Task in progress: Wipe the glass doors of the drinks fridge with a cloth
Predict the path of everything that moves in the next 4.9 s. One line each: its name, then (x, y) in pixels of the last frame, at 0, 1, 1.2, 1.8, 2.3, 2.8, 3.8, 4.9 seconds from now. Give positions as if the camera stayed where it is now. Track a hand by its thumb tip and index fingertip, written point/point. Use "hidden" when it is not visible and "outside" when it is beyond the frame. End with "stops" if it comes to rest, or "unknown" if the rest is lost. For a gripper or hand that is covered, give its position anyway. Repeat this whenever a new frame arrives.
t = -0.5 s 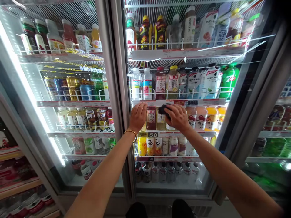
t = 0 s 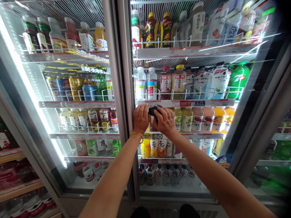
dark cleaning cloth: (154, 111) (165, 105) (157, 96) (159, 101) (148, 120) (141, 103) (146, 102) (142, 88)
left hand: (147, 112)/(147, 104) (144, 114)/(148, 105) (139, 113)/(144, 106) (137, 114)/(142, 110) (136, 114)/(141, 109) (135, 114)/(139, 108) (134, 93)/(139, 87) (136, 92)/(141, 88)
right hand: (155, 119)/(154, 112) (165, 111)/(165, 103) (155, 102)/(159, 93) (159, 107)/(160, 99) (152, 126)/(146, 121) (140, 110)/(138, 102) (149, 108)/(144, 102) (142, 95)/(140, 86)

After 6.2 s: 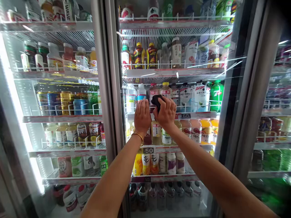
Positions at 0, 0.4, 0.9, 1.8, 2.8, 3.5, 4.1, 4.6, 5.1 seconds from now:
dark cleaning cloth: (157, 101) (178, 106) (164, 118) (179, 105) (163, 114) (155, 115) (168, 120) (166, 105) (157, 113)
left hand: (147, 110)/(149, 100) (148, 112)/(152, 103) (150, 112)/(154, 104) (152, 113)/(156, 105) (161, 106)/(159, 101) (162, 115)/(157, 102) (176, 122)/(179, 113) (175, 103)/(174, 92) (165, 113)/(166, 103)
right hand: (155, 108)/(157, 99) (177, 111)/(179, 103) (167, 124)/(164, 118) (177, 110)/(180, 102) (171, 111)/(166, 101) (171, 118)/(169, 111) (183, 107)/(183, 107) (181, 108)/(181, 109) (185, 117)/(182, 109)

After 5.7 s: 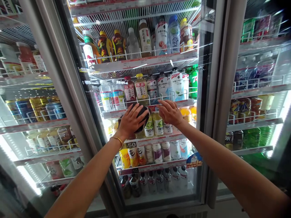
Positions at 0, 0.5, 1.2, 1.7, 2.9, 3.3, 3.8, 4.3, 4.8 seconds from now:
dark cleaning cloth: (136, 118) (149, 110) (151, 107) (154, 103) (163, 114) (165, 100) (154, 108) (166, 112) (180, 95)
left hand: (145, 119)/(149, 110) (159, 110)/(161, 100) (161, 105)/(161, 95) (163, 100)/(161, 88) (170, 116)/(174, 107) (174, 97)/(172, 86) (161, 108)/(163, 97) (174, 114)/(179, 106) (190, 92)/(190, 81)
right hand: (160, 110)/(156, 106) (162, 109)/(161, 105) (163, 109)/(160, 105) (179, 104)/(179, 102) (180, 104)/(180, 104) (180, 104)/(180, 103) (180, 104)/(180, 104) (181, 104)/(180, 104) (196, 97)/(195, 98)

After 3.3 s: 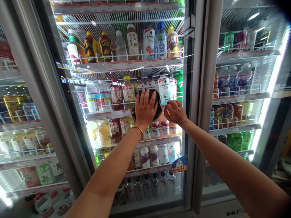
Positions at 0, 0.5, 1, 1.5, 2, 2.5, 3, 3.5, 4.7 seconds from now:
dark cleaning cloth: (148, 105) (137, 112) (150, 117) (164, 101) (159, 102) (170, 109) (178, 96) (167, 101) (176, 105)
left hand: (157, 103)/(156, 92) (145, 113)/(146, 102) (158, 120)/(163, 111) (173, 98)/(173, 88) (168, 102)/(170, 91) (178, 111)/(183, 102) (189, 94)/(190, 84) (176, 101)/(179, 90) (186, 105)/(191, 97)
right hand: (165, 109)/(165, 109) (165, 110)/(165, 110) (166, 110)/(165, 109) (180, 103)/(180, 104) (182, 103)/(181, 103) (183, 104)/(183, 105) (190, 100)/(187, 102) (187, 101)/(186, 103) (186, 103)/(186, 104)

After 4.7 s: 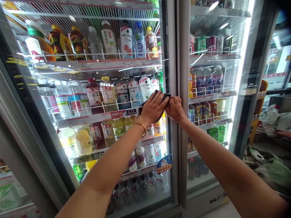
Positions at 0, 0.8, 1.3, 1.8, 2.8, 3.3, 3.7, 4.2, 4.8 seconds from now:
dark cleaning cloth: (156, 107) (154, 110) (140, 103) (121, 121) (103, 115) (108, 132) (111, 120) (85, 135) (92, 143)
left hand: (165, 107)/(169, 98) (163, 110)/(167, 101) (148, 102)/(148, 90) (128, 122)/(132, 112) (112, 112)/(108, 99) (116, 135)/(120, 125) (120, 118)/(118, 106) (95, 134)/(95, 123) (101, 145)/(104, 135)
right hand: (166, 104)/(166, 105) (165, 106)/(166, 107) (155, 102)/(154, 103) (149, 104)/(149, 106) (134, 113)/(137, 114) (136, 114)/(137, 115) (135, 113)/(137, 114) (108, 116)/(112, 118) (111, 117)/(114, 118)

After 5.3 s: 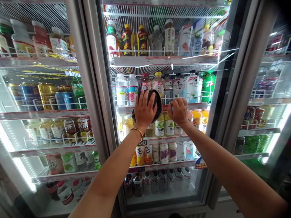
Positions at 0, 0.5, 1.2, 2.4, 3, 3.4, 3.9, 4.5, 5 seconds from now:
dark cleaning cloth: (148, 106) (140, 117) (141, 126) (150, 112) (126, 113) (132, 126) (129, 112) (123, 118) (131, 128)
left hand: (156, 105)/(155, 93) (147, 116)/(148, 106) (149, 128)/(152, 118) (158, 111)/(159, 100) (131, 111)/(126, 100) (141, 126)/(143, 117) (136, 109)/(132, 98) (128, 115)/(124, 105) (139, 130)/(142, 121)
right hand: (169, 106)/(170, 107) (169, 106)/(170, 108) (169, 107)/(170, 108) (168, 107)/(170, 109) (147, 112)/(149, 113) (147, 114)/(149, 115) (147, 114)/(148, 115) (147, 115)/(148, 116) (147, 116)/(149, 117)

